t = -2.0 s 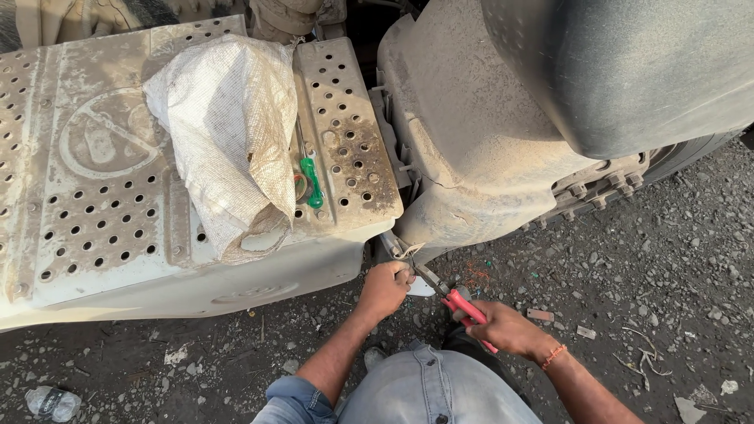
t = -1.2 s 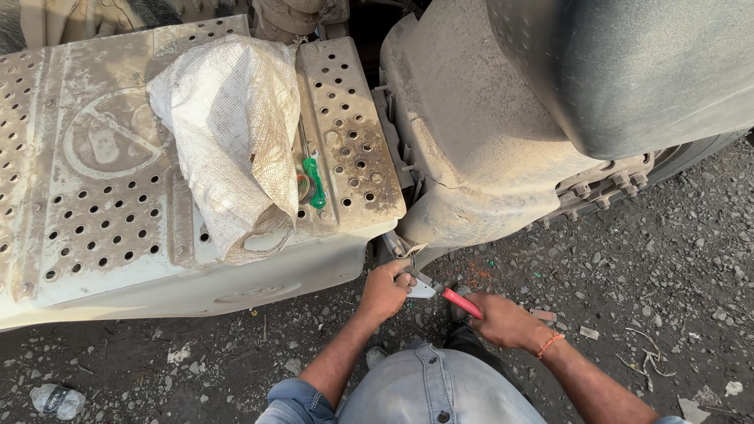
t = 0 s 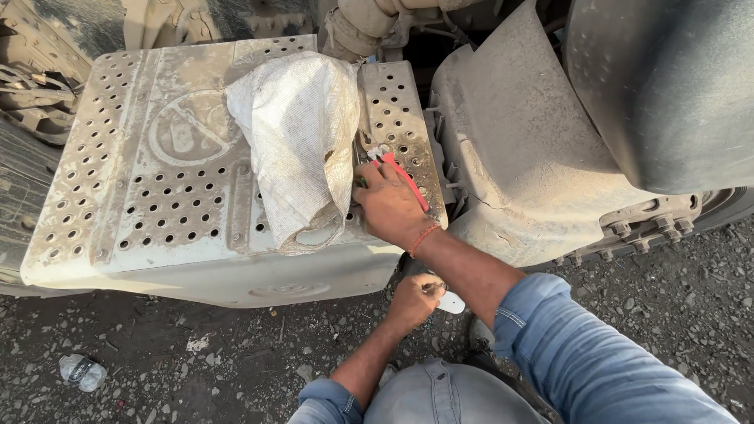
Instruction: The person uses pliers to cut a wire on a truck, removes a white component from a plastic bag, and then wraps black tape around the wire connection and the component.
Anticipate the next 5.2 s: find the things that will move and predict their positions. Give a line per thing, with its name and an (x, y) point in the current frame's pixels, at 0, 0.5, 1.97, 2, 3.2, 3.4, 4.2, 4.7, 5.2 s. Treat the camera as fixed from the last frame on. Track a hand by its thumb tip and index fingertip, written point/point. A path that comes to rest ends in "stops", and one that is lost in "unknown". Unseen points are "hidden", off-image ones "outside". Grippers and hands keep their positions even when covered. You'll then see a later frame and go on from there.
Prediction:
black tape roll: (409, 262) (471, 331) (476, 323) (473, 325) (453, 302) (450, 295) (443, 288) (421, 280) (427, 284)
white oval light with wires: (448, 302) (439, 285) (453, 290) (451, 289) (441, 308) (445, 307) (446, 308) (449, 308) (452, 305)
left hand: (441, 288)/(439, 285) (444, 317)/(449, 311) (441, 296)/(431, 291) (441, 293)/(429, 287) (435, 289)/(437, 291) (434, 289)/(436, 292) (436, 293)/(438, 294) (437, 294)/(439, 298) (424, 285)/(432, 294)
right hand: (363, 209)/(356, 198) (479, 340)/(474, 338) (499, 337)/(493, 331) (495, 339)/(491, 335) (460, 309)/(460, 306) (461, 298)/(462, 294) (449, 290)/(454, 292) (436, 287)/(436, 275) (447, 281)/(445, 274)

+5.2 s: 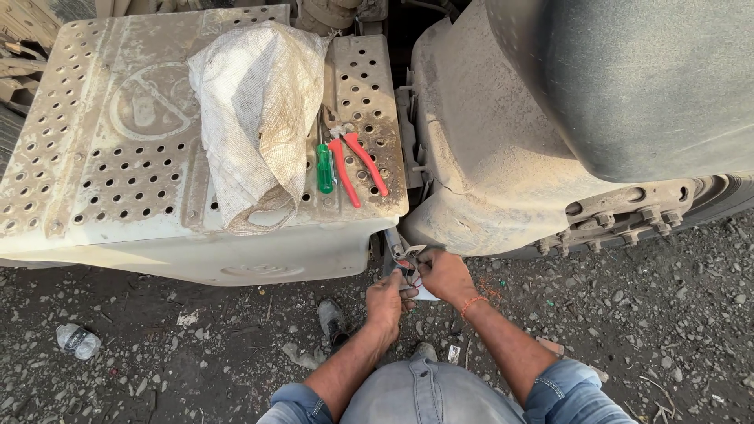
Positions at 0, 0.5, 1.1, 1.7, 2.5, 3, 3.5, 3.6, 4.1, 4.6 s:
black tape roll: (406, 270) (409, 270) (412, 273) (415, 272) (417, 275) (425, 275) (397, 264) (398, 268) (416, 273) (411, 274)
white oval light with wires: (423, 292) (421, 291) (421, 293) (426, 289) (420, 294) (405, 295) (425, 298) (427, 295) stops
right hand: (421, 267)/(421, 260) (414, 280)/(416, 269) (418, 277)/(418, 272) (423, 278)/(417, 269) (436, 273)/(430, 260) (421, 278)/(431, 277) (416, 269)/(411, 260) (423, 269)/(423, 258) (422, 279)/(417, 279) (425, 278)/(421, 266)

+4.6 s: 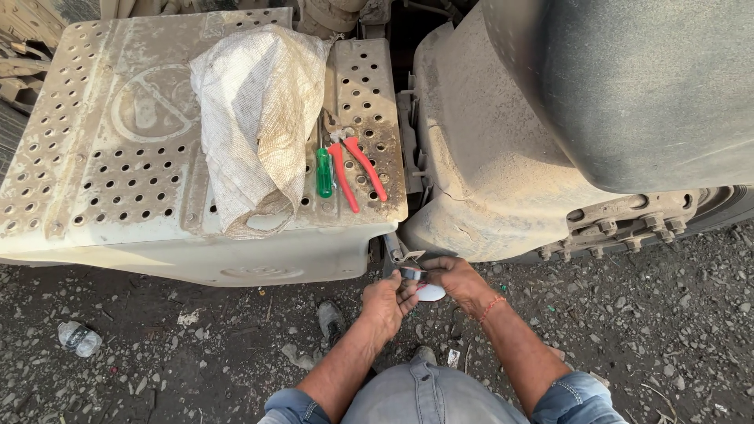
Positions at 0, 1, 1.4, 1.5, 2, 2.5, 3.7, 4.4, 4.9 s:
black tape roll: (412, 274) (418, 266) (396, 278) (404, 277) (414, 279) (417, 272) (419, 271) (398, 267) (413, 268)
white oval light with wires: (426, 292) (408, 292) (412, 297) (414, 298) (419, 304) stops
left hand: (398, 271)/(404, 276) (406, 278)/(405, 279) (407, 281)/(417, 281) (401, 276)/(414, 281) (403, 272)/(407, 282) (410, 272)/(398, 280) (405, 271)/(400, 270) (412, 277)/(414, 280) (402, 266)/(411, 277)
right hand: (426, 279)/(422, 267) (420, 271)/(422, 266) (414, 280)/(412, 270) (411, 281)/(407, 269) (424, 283)/(419, 270) (416, 283)/(413, 280) (420, 274)/(426, 271) (411, 271)/(413, 257) (428, 271)/(429, 257)

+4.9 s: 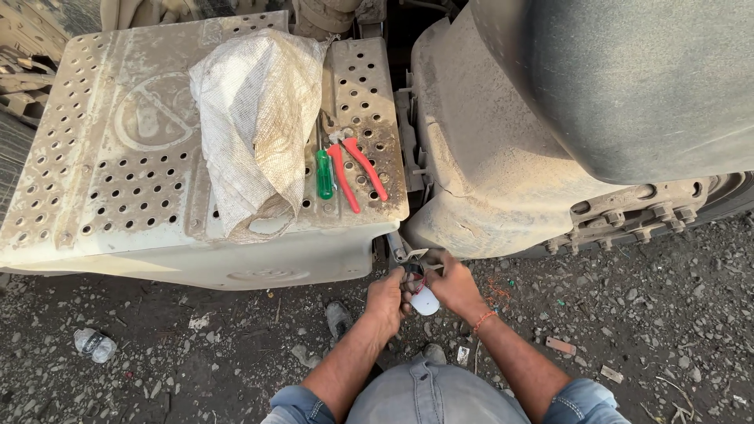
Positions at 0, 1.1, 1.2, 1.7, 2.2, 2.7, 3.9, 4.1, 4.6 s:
black tape roll: (412, 270) (422, 269) (426, 274) (417, 282) (417, 276) (427, 276) (426, 282) (413, 284) (417, 278)
left hand: (401, 267)/(411, 278) (411, 275)/(417, 276) (410, 277)/(413, 276) (406, 284)/(406, 283) (405, 273)/(412, 283) (415, 273)/(401, 271) (414, 270)/(418, 277) (412, 287)/(416, 282) (407, 271)/(410, 278)
right hand: (428, 272)/(428, 258) (430, 286)/(429, 263) (426, 288)/(430, 268) (426, 300)/(413, 277) (429, 281)/(430, 265) (428, 279)/(428, 273) (438, 292)/(428, 277) (431, 296)/(416, 274) (432, 283)/(432, 276)

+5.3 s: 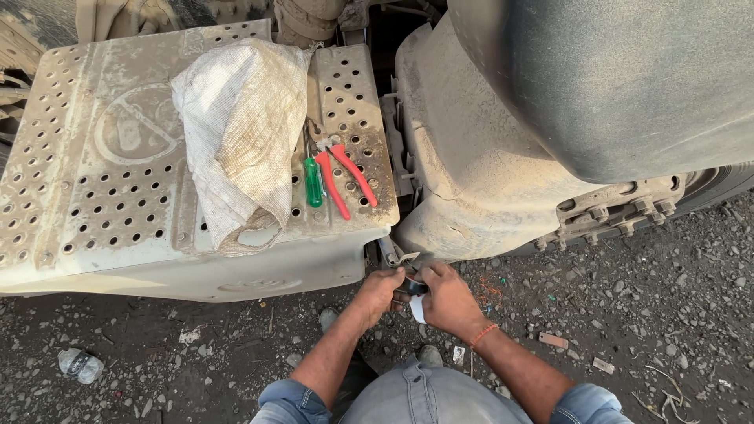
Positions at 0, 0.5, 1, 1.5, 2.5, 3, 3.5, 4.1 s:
black tape roll: (416, 285) (424, 285) (413, 293) (393, 284) (414, 275) (415, 278) (424, 286) (423, 288)
left hand: (405, 270)/(413, 281) (410, 272)/(409, 280) (396, 269)/(403, 282) (376, 270)/(394, 283) (408, 273)/(412, 270) (404, 272)/(412, 272) (411, 271)/(412, 279) (411, 275)/(412, 277)
right hand: (429, 295)/(420, 276) (435, 297)/(428, 281) (421, 306)/(408, 287) (414, 290)/(417, 282) (425, 290)/(423, 274) (429, 286)/(421, 272) (419, 292)/(422, 285) (418, 301)/(422, 279)

